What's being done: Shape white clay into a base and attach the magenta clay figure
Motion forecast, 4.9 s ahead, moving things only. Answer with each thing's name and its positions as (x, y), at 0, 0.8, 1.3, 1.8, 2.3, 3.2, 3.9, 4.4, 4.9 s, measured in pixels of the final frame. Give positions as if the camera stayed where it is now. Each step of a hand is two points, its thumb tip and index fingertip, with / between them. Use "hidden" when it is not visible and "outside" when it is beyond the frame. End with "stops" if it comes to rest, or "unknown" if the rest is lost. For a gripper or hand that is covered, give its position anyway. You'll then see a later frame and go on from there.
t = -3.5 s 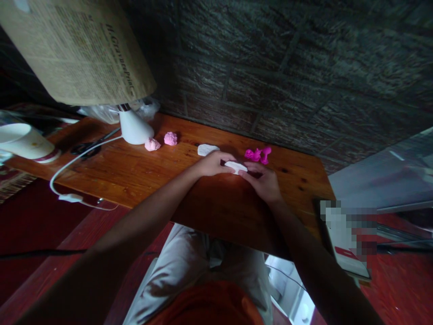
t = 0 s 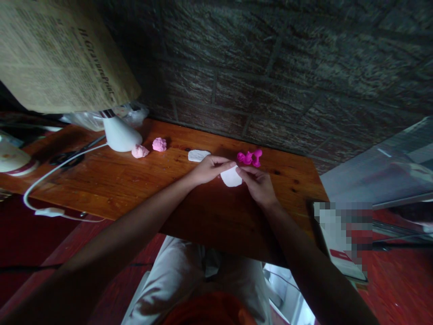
left hand: (236, 165)/(234, 170) (234, 161)/(234, 161) (237, 165)/(237, 165) (237, 167)/(238, 162) (233, 163)/(233, 159) (232, 172)/(231, 167) (233, 170)/(233, 165) (232, 171)/(232, 166) (235, 175)/(235, 169)

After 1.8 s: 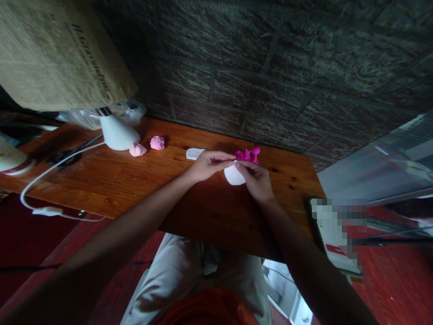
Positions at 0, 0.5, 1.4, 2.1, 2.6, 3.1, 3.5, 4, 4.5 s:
left hand: (235, 165)/(236, 160) (231, 161)/(231, 158) (230, 170)/(229, 166) (231, 168)/(231, 163) (231, 169)/(230, 165) (233, 173)/(233, 168) (232, 168)/(231, 162) (233, 171)/(234, 161) (234, 174)/(237, 159)
right hand: (236, 164)/(233, 163) (237, 167)/(235, 164) (237, 169)/(232, 167) (234, 173)/(230, 168) (237, 169)/(234, 168) (236, 170)/(231, 170) (236, 169)/(232, 173) (236, 169)/(234, 161) (235, 169)/(234, 160)

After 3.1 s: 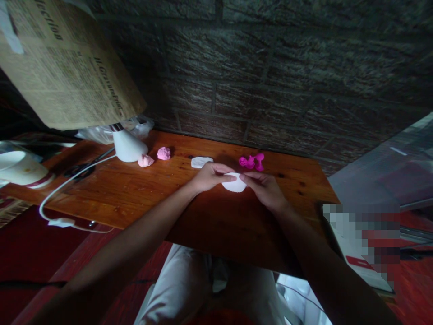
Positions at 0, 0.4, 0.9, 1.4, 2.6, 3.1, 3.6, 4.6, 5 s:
flat white clay disc: (234, 183) (233, 176) (234, 179) (236, 181) (238, 175) (240, 176) (241, 178) (237, 175) (236, 175)
left hand: (237, 180)/(237, 175) (235, 175)/(234, 169) (237, 178)/(237, 168) (238, 181)/(240, 165) (238, 177)/(238, 167) (239, 176)/(233, 180) (240, 177)/(233, 183) (239, 170)/(231, 180) (239, 169)/(234, 180)
right hand: (240, 177)/(235, 177) (240, 176)/(236, 180) (239, 176)/(237, 168) (239, 176)/(237, 167) (238, 177)/(238, 169) (239, 176)/(235, 174) (238, 176)/(235, 177) (238, 177)/(238, 187) (240, 175)/(239, 186)

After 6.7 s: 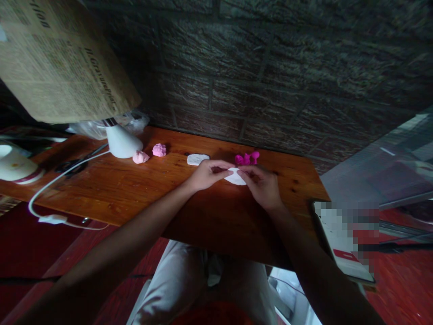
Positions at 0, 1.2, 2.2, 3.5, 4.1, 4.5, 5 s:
left hand: (233, 174)/(234, 168) (231, 181)/(228, 175) (230, 184)/(228, 179) (226, 183)/(226, 179) (229, 182)/(230, 176) (229, 184)/(227, 179) (226, 185)/(227, 177)
right hand: (240, 172)/(237, 170) (235, 180)/(233, 174) (234, 184)/(232, 174) (234, 184)/(233, 177) (234, 185)/(234, 179) (236, 186)/(240, 188) (235, 186)/(238, 187)

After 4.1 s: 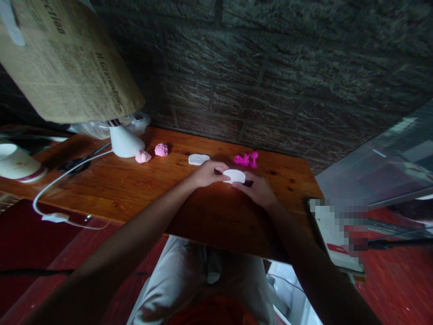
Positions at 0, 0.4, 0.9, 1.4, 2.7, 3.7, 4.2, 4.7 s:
left hand: (230, 181)/(230, 175) (229, 183)/(227, 178) (227, 184)/(227, 176) (228, 174)/(228, 162) (236, 169)/(236, 165) (234, 179)/(237, 169) (233, 174)/(236, 166) (234, 171)/(234, 166)
right hand: (234, 184)/(234, 178) (236, 185)/(240, 186) (235, 184)/(238, 185) (235, 179)/(234, 173) (239, 167)/(234, 168) (244, 168)/(245, 162) (238, 175)/(238, 167) (240, 173)/(240, 167)

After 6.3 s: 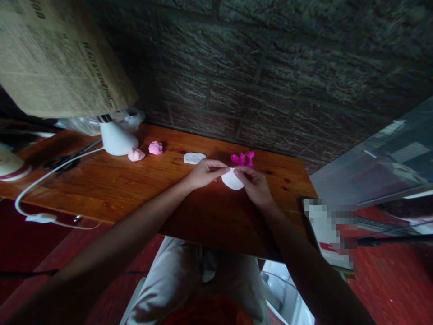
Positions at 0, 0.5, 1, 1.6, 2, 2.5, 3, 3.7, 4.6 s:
left hand: (231, 171)/(231, 172) (231, 174)/(230, 172) (230, 172)/(229, 172) (233, 176)/(233, 171) (234, 174)/(233, 174) (230, 174)/(227, 172) (229, 175)/(227, 170) (223, 181)/(220, 179) (224, 184)/(221, 181)
right hand: (234, 171)/(230, 170) (234, 173)/(232, 169) (232, 178)/(231, 172) (230, 179)/(229, 176) (229, 179)/(227, 177) (235, 175)/(233, 173) (235, 176)/(233, 174) (231, 182)/(232, 182) (229, 185)/(228, 183)

